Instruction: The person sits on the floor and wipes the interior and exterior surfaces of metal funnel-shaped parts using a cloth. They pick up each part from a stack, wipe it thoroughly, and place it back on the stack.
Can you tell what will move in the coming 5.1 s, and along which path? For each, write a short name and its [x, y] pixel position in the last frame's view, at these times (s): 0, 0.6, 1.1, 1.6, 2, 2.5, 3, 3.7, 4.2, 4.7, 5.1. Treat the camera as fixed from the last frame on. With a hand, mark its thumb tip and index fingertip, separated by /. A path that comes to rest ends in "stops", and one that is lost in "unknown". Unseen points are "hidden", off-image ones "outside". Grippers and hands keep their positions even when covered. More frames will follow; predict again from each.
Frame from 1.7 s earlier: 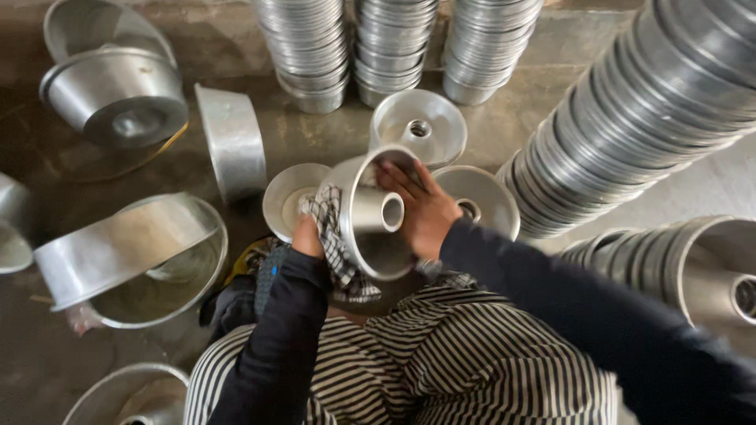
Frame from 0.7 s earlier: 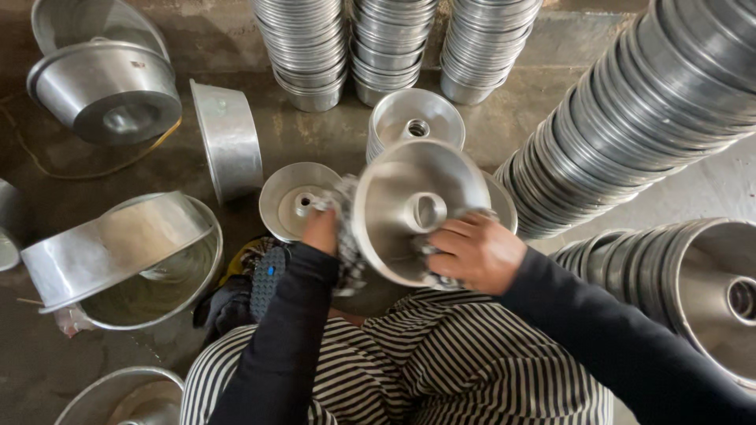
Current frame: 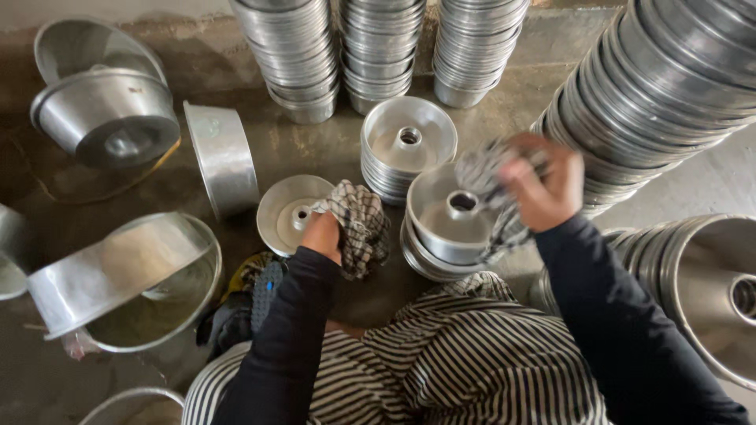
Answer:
aluminum tube cake pan: [409, 137] [409, 137] [409, 131] [412, 113] [423, 88] [420, 108] [422, 105] [348, 176] [428, 137] [600, 77] [574, 108]
checkered cloth: [357, 227] [358, 158] [365, 152] [366, 138] [370, 142] [364, 167] [360, 167] [337, 251] [398, 226] [466, 217] [520, 252]
checkered cloth: [496, 191] [469, 125] [449, 154] [460, 145] [465, 136] [467, 149] [467, 138] [433, 215] [448, 214] [515, 203] [500, 220]
left hand: [338, 222]/[338, 211] [351, 143]/[345, 149] [369, 145]/[358, 145] [371, 119]/[360, 129] [356, 132]/[355, 128] [354, 168]/[354, 153] [337, 158]/[341, 148] [291, 197]/[313, 178] [353, 171]/[362, 143] [432, 195]/[432, 177] [453, 259]/[434, 245]
right hand: [508, 166]/[516, 150] [459, 107]/[466, 93] [444, 129]/[460, 120] [454, 113]/[464, 106] [464, 103]/[480, 95] [464, 132]/[475, 124] [465, 106]/[484, 99] [419, 151]/[418, 153] [521, 138]/[478, 125] [637, 122]/[607, 90] [603, 140]/[570, 114]

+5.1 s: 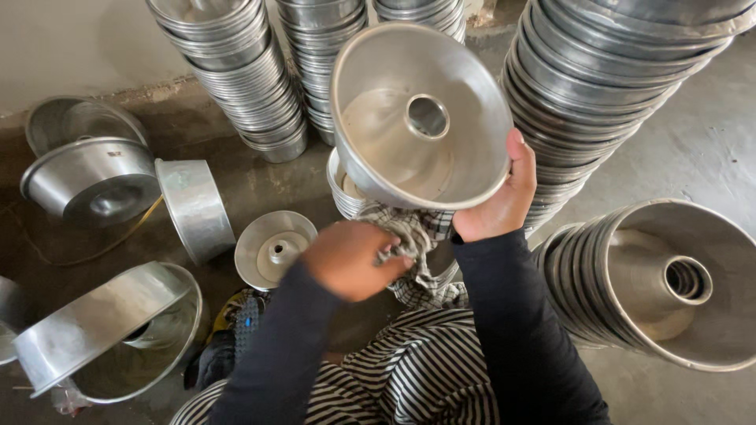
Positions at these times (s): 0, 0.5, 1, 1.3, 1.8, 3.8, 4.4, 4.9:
aluminum tube cake pan: [422, 118] [376, 135] [362, 189] [376, 161] [357, 181] [342, 243] [317, 248] [321, 249]
checkered cloth: [409, 250] [363, 288] [363, 288] [363, 288] [363, 288] [291, 291] hidden hidden
checkered cloth: [439, 221] [371, 204] [316, 191] [287, 184] [287, 238] [285, 255] [274, 242] [284, 241]
left hand: [403, 263]/[390, 252] [294, 193]/[356, 161] [337, 207]/[335, 179] [299, 189]/[298, 172] [259, 220]/[294, 190] [305, 270]/[295, 238] [293, 274]/[297, 238] [299, 260]/[296, 238]
right hand: [518, 134]/[487, 114] [459, 170]/[438, 147] [426, 187]/[413, 186] [438, 178]/[423, 175] [421, 188]/[410, 189] [341, 291]/[331, 267] [307, 273]/[297, 249] [308, 269]/[303, 249]

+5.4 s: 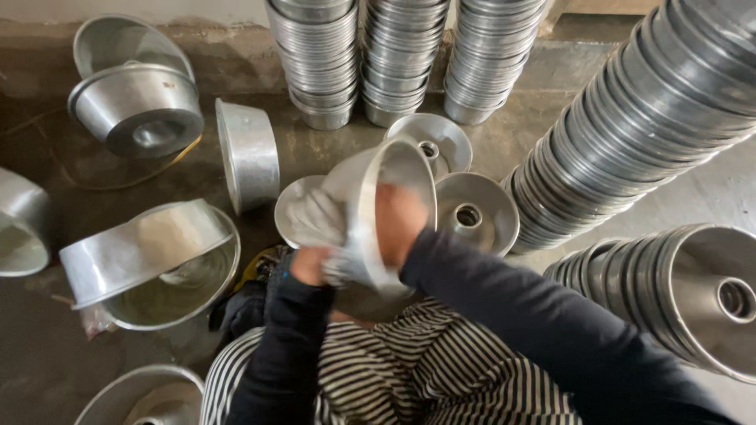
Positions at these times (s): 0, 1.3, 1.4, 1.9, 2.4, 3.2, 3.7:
aluminum tube cake pan: [378, 213] [365, 206] [343, 190] [332, 186] [350, 205] [476, 178] [729, 277]
checkered cloth: hidden [374, 210] [376, 188] [355, 239] [386, 224] [504, 249] [679, 307]
checkered cloth: [321, 227] [299, 224] [268, 221] [286, 220] [285, 219] [371, 180] [531, 227]
left hand: [331, 233]/[340, 214] [295, 222]/[319, 199] [272, 220]/[301, 194] [297, 226]/[304, 197] [280, 224]/[294, 201] [370, 173]/[412, 163] [521, 197]/[538, 198]
right hand: [362, 227]/[362, 214] [374, 170]/[368, 160] [403, 165]/[394, 145] [356, 243]/[350, 232] [384, 239]/[385, 229] [534, 286]/[523, 258] [665, 334]/[701, 326]

